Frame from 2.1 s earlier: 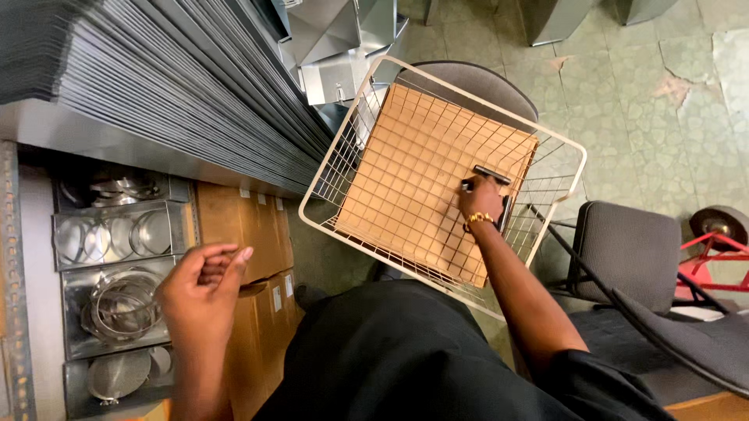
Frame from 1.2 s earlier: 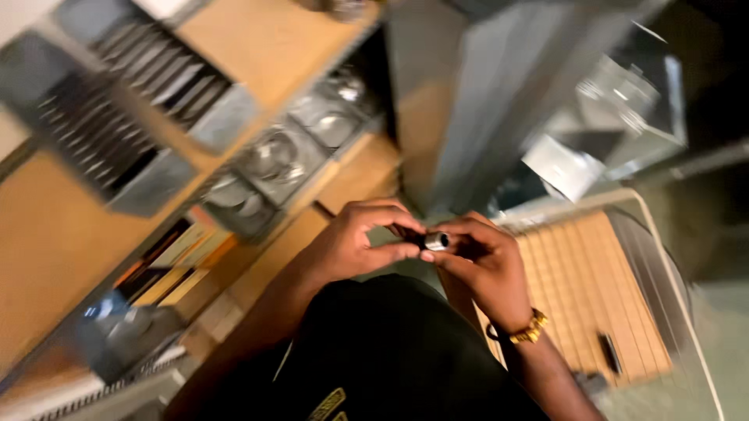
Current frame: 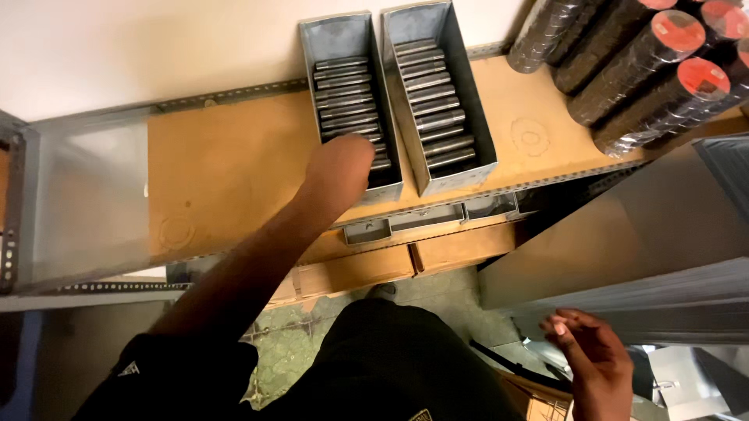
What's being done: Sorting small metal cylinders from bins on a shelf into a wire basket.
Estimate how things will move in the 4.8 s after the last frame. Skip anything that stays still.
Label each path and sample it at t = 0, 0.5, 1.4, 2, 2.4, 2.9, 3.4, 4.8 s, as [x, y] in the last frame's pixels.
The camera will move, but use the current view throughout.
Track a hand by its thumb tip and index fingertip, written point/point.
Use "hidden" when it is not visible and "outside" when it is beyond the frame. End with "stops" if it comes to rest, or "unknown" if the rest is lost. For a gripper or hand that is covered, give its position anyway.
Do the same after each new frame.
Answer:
short dark metal cylinder: hidden hidden hidden outside outside outside [408, 202] hidden
left hand: [350, 172]/[355, 176] [384, 169]/[384, 171] [563, 335]/[559, 321] [594, 400]/[590, 381] outside outside [409, 214]/[396, 184] [365, 79]/[377, 77]
right hand: [559, 328]/[561, 317] [580, 366]/[576, 357] outside outside outside outside [510, 344]/[539, 323] [552, 336]/[560, 332]

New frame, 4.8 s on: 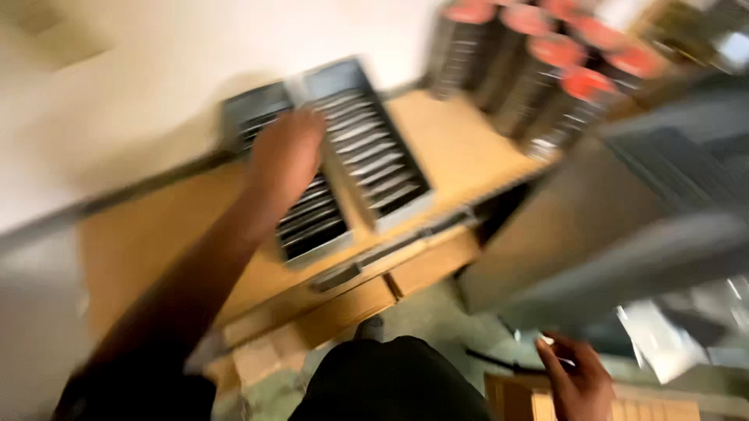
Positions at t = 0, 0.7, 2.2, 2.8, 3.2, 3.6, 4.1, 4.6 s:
short dark metal cylinder: outside outside outside [561, 381] [295, 203] [266, 108] hidden hidden
left hand: [303, 142]/[315, 138] [649, 381]/[653, 374] outside [543, 388]/[546, 366] [315, 210]/[308, 190] [272, 124]/[267, 126] [262, 118]/[257, 124] [356, 163]/[353, 156]
right hand: [541, 343]/[547, 335] outside outside [502, 375]/[519, 369] [439, 317]/[464, 303] [426, 292]/[447, 285] [460, 301]/[478, 298] [566, 365]/[579, 374]

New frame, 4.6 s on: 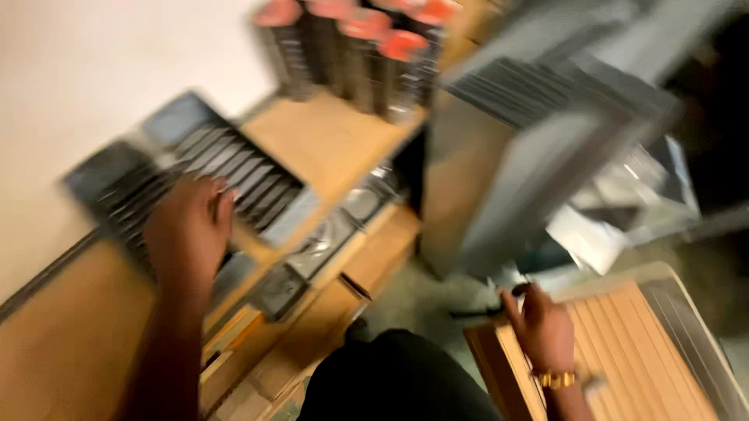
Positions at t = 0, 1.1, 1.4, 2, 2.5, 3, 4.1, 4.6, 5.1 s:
short dark metal cylinder: hidden [578, 373] [588, 367] [457, 339] [243, 309] [109, 183] hidden hidden hidden
left hand: [229, 192]/[224, 187] [551, 340]/[561, 316] [522, 339]/[530, 311] [504, 400]/[492, 301] [275, 279]/[284, 293] [149, 183]/[133, 173] [214, 171]/[185, 140] [488, 271]/[489, 246] [561, 369]/[556, 353]
right hand: [501, 295]/[516, 299] [575, 368]/[573, 383] [582, 367]/[582, 378] [448, 363]/[469, 359] [363, 352]/[366, 314] [410, 291]/[415, 280] [432, 300]/[440, 287] [554, 356]/[567, 341] outside

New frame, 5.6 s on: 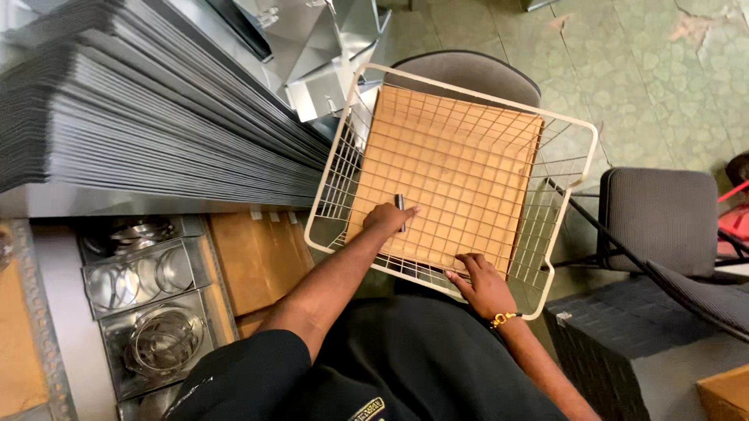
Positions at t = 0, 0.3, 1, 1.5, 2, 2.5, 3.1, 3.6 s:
short dark metal cylinder: [400, 212] [400, 213] [376, 213] [195, 333] outside outside hidden hidden
left hand: [420, 209]/[398, 218] [415, 206]/[398, 214] [382, 209]/[398, 205] [170, 325]/[230, 309] outside outside outside outside
right hand: [448, 277]/[456, 259] [450, 278]/[455, 264] [449, 272]/[453, 270] [301, 306]/[303, 284] outside outside outside outside

